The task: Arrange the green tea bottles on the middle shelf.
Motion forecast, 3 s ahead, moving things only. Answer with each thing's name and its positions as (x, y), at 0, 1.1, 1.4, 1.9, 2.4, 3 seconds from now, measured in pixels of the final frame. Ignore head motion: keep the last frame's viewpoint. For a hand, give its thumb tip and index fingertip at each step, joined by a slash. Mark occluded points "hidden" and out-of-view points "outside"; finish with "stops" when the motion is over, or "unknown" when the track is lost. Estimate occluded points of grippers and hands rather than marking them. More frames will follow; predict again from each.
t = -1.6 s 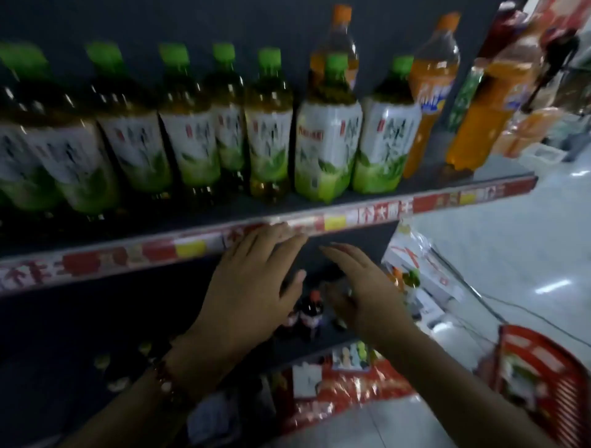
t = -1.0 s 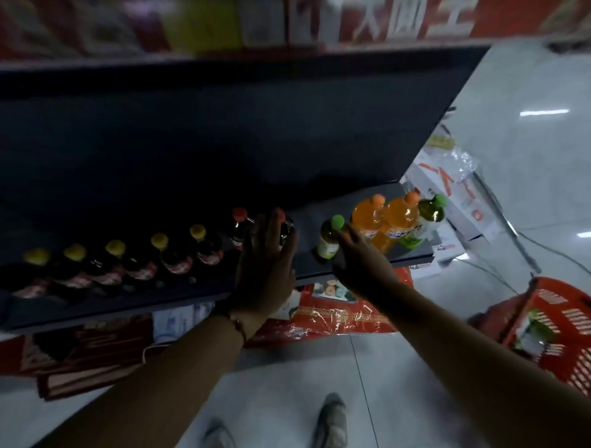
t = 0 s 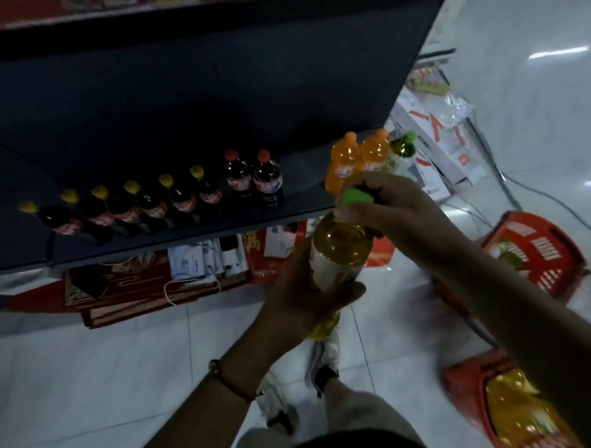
green tea bottle: (336, 259) outside outside hidden hidden outside
left hand: (368, 289)/(341, 236) outside outside unknown
right hand: (336, 208)/(334, 208) outside outside outside outside outside

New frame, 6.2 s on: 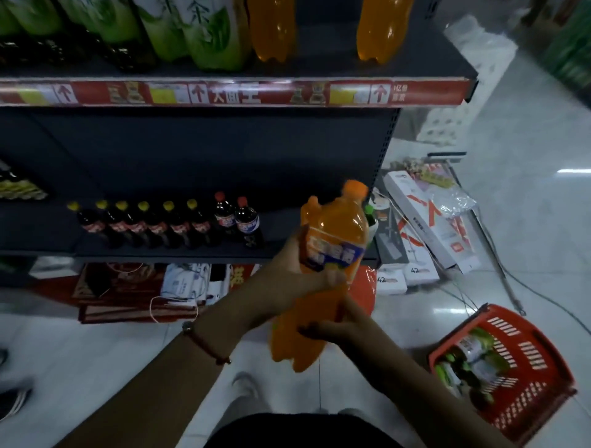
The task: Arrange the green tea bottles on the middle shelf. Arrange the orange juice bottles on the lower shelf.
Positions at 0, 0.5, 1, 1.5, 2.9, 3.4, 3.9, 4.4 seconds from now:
orange soda bottle: (320, 275) (283, 273) (277, 230) (286, 224) stops
large square green tea bottle: (369, 224) (369, 224) (369, 224) (369, 224) (386, 290) (369, 272) (348, 249) (323, 126)
left hand: (350, 276)/(333, 231) (304, 288)/(275, 249) (287, 246)/(271, 219) (293, 235)/(273, 210) (392, 305)/(390, 256) unknown

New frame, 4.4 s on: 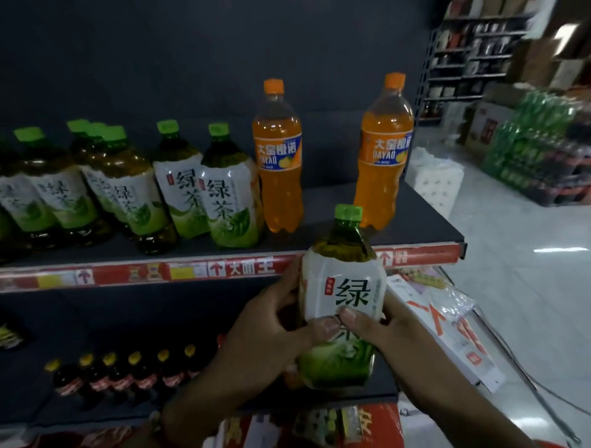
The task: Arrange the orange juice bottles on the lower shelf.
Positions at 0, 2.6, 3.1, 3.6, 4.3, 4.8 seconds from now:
large square green tea bottle: (341, 300) (269, 176) stops
orange soda bottle: (278, 159) outside outside outside (388, 378) (364, 348)
left hand: (339, 319)/(313, 248) (372, 446)/(397, 437) outside outside (368, 380)/(364, 339) (354, 361)/(349, 328)
right hand: (343, 315)/(338, 283) outside outside outside (380, 407)/(384, 388) (358, 368)/(363, 351)

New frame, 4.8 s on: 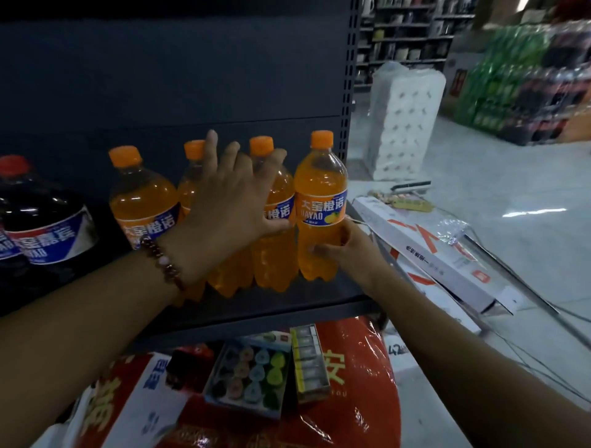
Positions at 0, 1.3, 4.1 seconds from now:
orange soda bottle: (320, 208) (300, 206) (300, 206)

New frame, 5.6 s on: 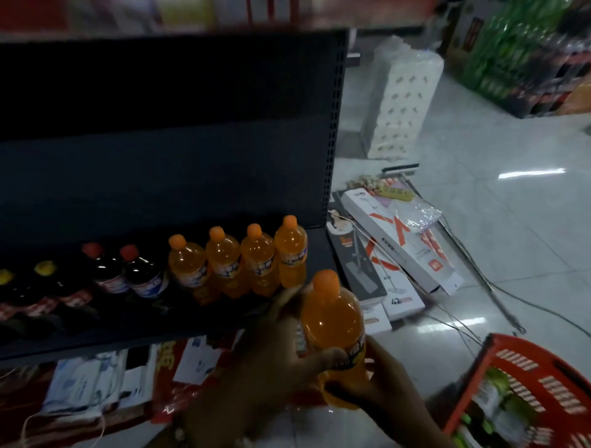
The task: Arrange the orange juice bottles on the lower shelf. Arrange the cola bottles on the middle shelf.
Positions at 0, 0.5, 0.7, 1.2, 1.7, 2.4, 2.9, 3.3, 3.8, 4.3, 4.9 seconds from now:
orange soda bottle: (334, 338) (339, 296) (341, 285) (327, 263) (322, 256) (319, 243) (319, 243) hidden hidden hidden hidden
left hand: (350, 349)/(312, 276) (310, 283)/(299, 241) (300, 270)/(296, 237) (295, 268)/(294, 238) (296, 266)/(294, 237) (287, 302)/(279, 271) unknown
right hand: (324, 389)/(337, 332) (326, 318)/(335, 299) (328, 304)/(336, 286) (316, 284)/(327, 264) (311, 278)/(323, 258) (340, 295)/(337, 256) unknown

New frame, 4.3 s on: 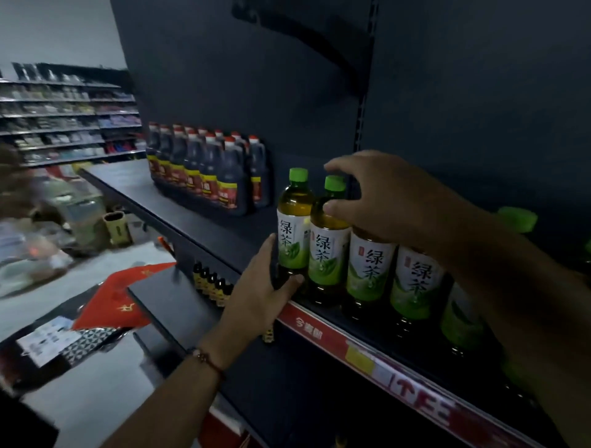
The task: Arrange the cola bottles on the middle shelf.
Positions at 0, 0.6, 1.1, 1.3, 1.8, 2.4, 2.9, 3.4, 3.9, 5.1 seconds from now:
green tea bottle: (466, 309) (466, 309) (466, 309) (466, 309) (466, 309) (466, 309) (466, 309) (476, 299) (475, 304) (481, 325)
left hand: (303, 273)/(276, 229) (289, 283)/(282, 243) (322, 233)/(346, 158) (329, 237)/(357, 172) (373, 254)/(409, 183) (404, 254)/(441, 166) (440, 273)/(470, 184) (443, 271)/(476, 183) (440, 273)/(473, 183) outside
right hand: (322, 200)/(321, 156) (317, 196)/(321, 179) (357, 210)/(364, 195) (353, 209)/(369, 195) (410, 216)/(415, 200) (426, 210)/(439, 170) (541, 295)/(553, 202) (492, 236)/(489, 209) (486, 238)/(490, 211) outside

